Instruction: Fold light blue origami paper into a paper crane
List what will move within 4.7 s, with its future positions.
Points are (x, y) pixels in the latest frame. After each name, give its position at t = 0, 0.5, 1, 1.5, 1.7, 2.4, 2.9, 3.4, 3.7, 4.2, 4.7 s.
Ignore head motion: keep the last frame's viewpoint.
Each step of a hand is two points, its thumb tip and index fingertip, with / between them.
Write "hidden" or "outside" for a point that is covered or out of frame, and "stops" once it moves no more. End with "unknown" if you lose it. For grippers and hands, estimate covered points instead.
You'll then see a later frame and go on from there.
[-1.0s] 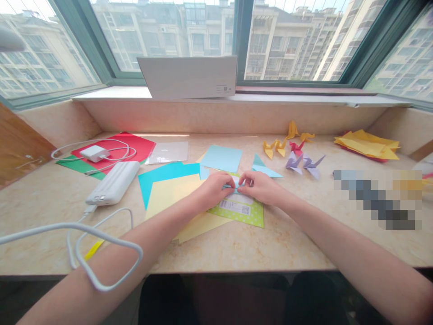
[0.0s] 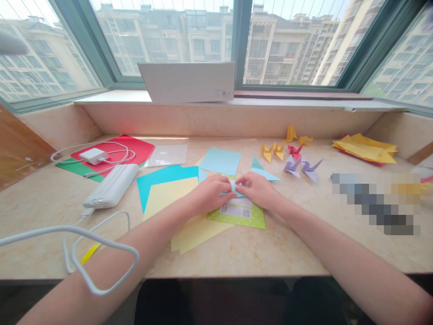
left hand: (234, 195)/(231, 199) (235, 193)/(233, 191) (235, 195)/(235, 194) (234, 195)/(233, 190) (234, 195)/(232, 190) (234, 195)/(233, 190) (233, 194)/(232, 194) (233, 193)/(233, 195) (233, 195)/(231, 196) (232, 193)/(230, 196) (229, 192)/(233, 189)
right hand: (237, 188)/(236, 186) (239, 188)/(236, 190) (240, 191)/(233, 193) (239, 188)/(237, 189) (238, 187)/(237, 189) (239, 190)/(235, 193) (243, 195)/(234, 196) (238, 197)/(234, 197) (238, 198)/(233, 198) (237, 189)/(235, 192) (236, 191)/(229, 188)

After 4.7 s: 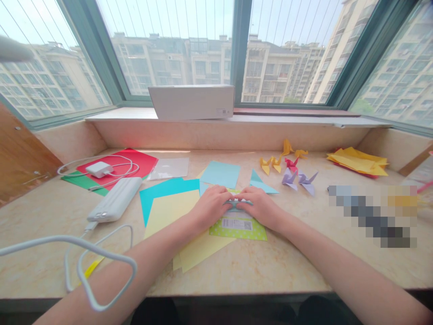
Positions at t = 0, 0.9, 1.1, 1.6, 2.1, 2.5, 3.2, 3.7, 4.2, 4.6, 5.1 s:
partly folded light blue paper crane: (234, 204) (234, 204) (234, 203) (235, 210) (237, 209) (239, 189) stops
left hand: (230, 205)/(234, 202) (232, 207)/(233, 204) (232, 207)/(233, 203) (233, 210)/(233, 208) (236, 204)/(234, 207) (235, 192)/(234, 196) (239, 189)/(236, 191) (242, 193)/(237, 199) (241, 193)/(237, 200) (238, 195)/(239, 200) (240, 192)/(236, 191)
right hand: (237, 204)/(230, 201) (237, 203)/(236, 206) (238, 203)/(236, 201) (239, 209)/(239, 209) (240, 202)/(239, 205) (246, 187)/(247, 183) (241, 189)/(239, 191) (241, 189)/(243, 188) (240, 191)/(241, 190) (242, 188)/(245, 183) (243, 189)/(240, 186)

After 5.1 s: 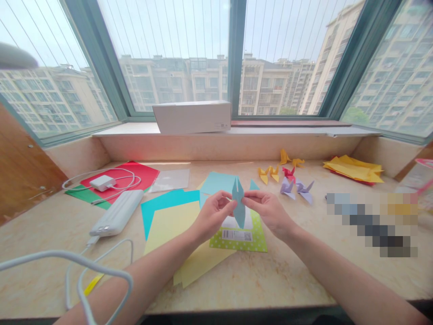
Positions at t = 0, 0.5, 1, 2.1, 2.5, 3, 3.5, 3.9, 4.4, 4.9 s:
partly folded light blue paper crane: (238, 201) (239, 205) (240, 210) (235, 209) (242, 207) (241, 210) (239, 212) (239, 213) (236, 218) (237, 221)
left hand: (239, 203)/(235, 202) (243, 208)/(242, 213) (245, 207)/(245, 219) (238, 202)/(243, 203) (243, 209)/(250, 202) (242, 204)/(245, 206) (242, 204)/(239, 208) (238, 201)/(237, 199) (238, 202)/(237, 208) (242, 205)/(237, 212)
right hand: (242, 200)/(240, 197) (239, 202)/(240, 203) (240, 201)/(238, 207) (243, 209)/(237, 211) (244, 198)/(242, 203) (243, 199)/(242, 204) (241, 199)/(240, 201) (242, 197)/(237, 203) (240, 201)/(237, 204) (239, 203)/(237, 207)

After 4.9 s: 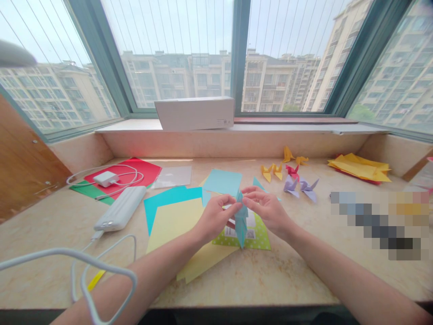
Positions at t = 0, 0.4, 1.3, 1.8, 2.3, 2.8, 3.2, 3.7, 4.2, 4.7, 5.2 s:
left hand: (245, 203)/(240, 210) (248, 205)/(240, 211) (250, 212)/(247, 216) (249, 208)/(246, 215) (245, 203)/(246, 206) (245, 201)/(240, 207) (240, 196)/(242, 200) (242, 196)/(243, 201) stops
right hand: (243, 201)/(240, 205) (245, 198)/(239, 204) (243, 200)/(241, 204) (244, 198)/(244, 203) (243, 201)/(242, 206) (242, 204)/(241, 204) (241, 205)/(242, 210) (239, 206)/(240, 212) (242, 201)/(244, 212) (242, 201)/(246, 213) (238, 204)/(241, 212)

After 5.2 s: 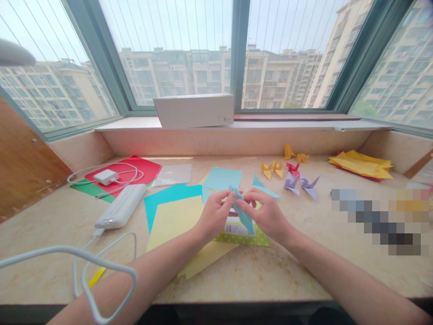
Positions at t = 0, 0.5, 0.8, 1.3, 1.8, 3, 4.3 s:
left hand: (241, 193)/(245, 198) (239, 193)/(241, 199) (238, 192)/(241, 199) (237, 192)/(242, 200) (235, 191)/(241, 199) (246, 202)/(237, 184) (249, 204)/(239, 209)
right hand: (238, 201)/(241, 209) (238, 202)/(238, 209) (238, 204)/(237, 209) (238, 204)/(238, 210) (238, 205)/(238, 211) (244, 195)/(245, 192) (243, 196)/(242, 199)

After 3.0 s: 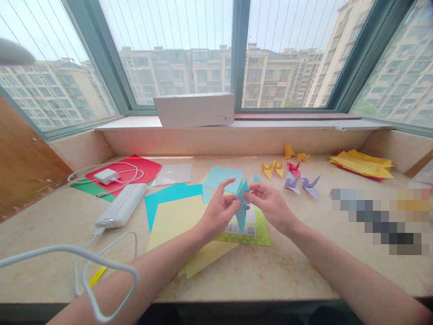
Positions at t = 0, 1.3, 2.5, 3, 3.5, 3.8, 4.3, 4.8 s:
partly folded light blue paper crane: (242, 204) (239, 215) (240, 211) (237, 207) (237, 208) (236, 207) (236, 208) (239, 212)
left hand: (246, 201)/(238, 183) (249, 204)/(239, 208) (249, 202)/(247, 207) (246, 198)/(243, 202) (248, 201)/(245, 204) (249, 205)/(246, 206) (250, 203)/(247, 206) (253, 210)/(248, 211)
right hand: (245, 195)/(246, 191) (244, 195)/(243, 198) (242, 198)/(244, 205) (244, 198)/(238, 197) (246, 194)/(241, 198) (245, 195)/(241, 200) (245, 198)/(244, 206) (247, 195)/(247, 205)

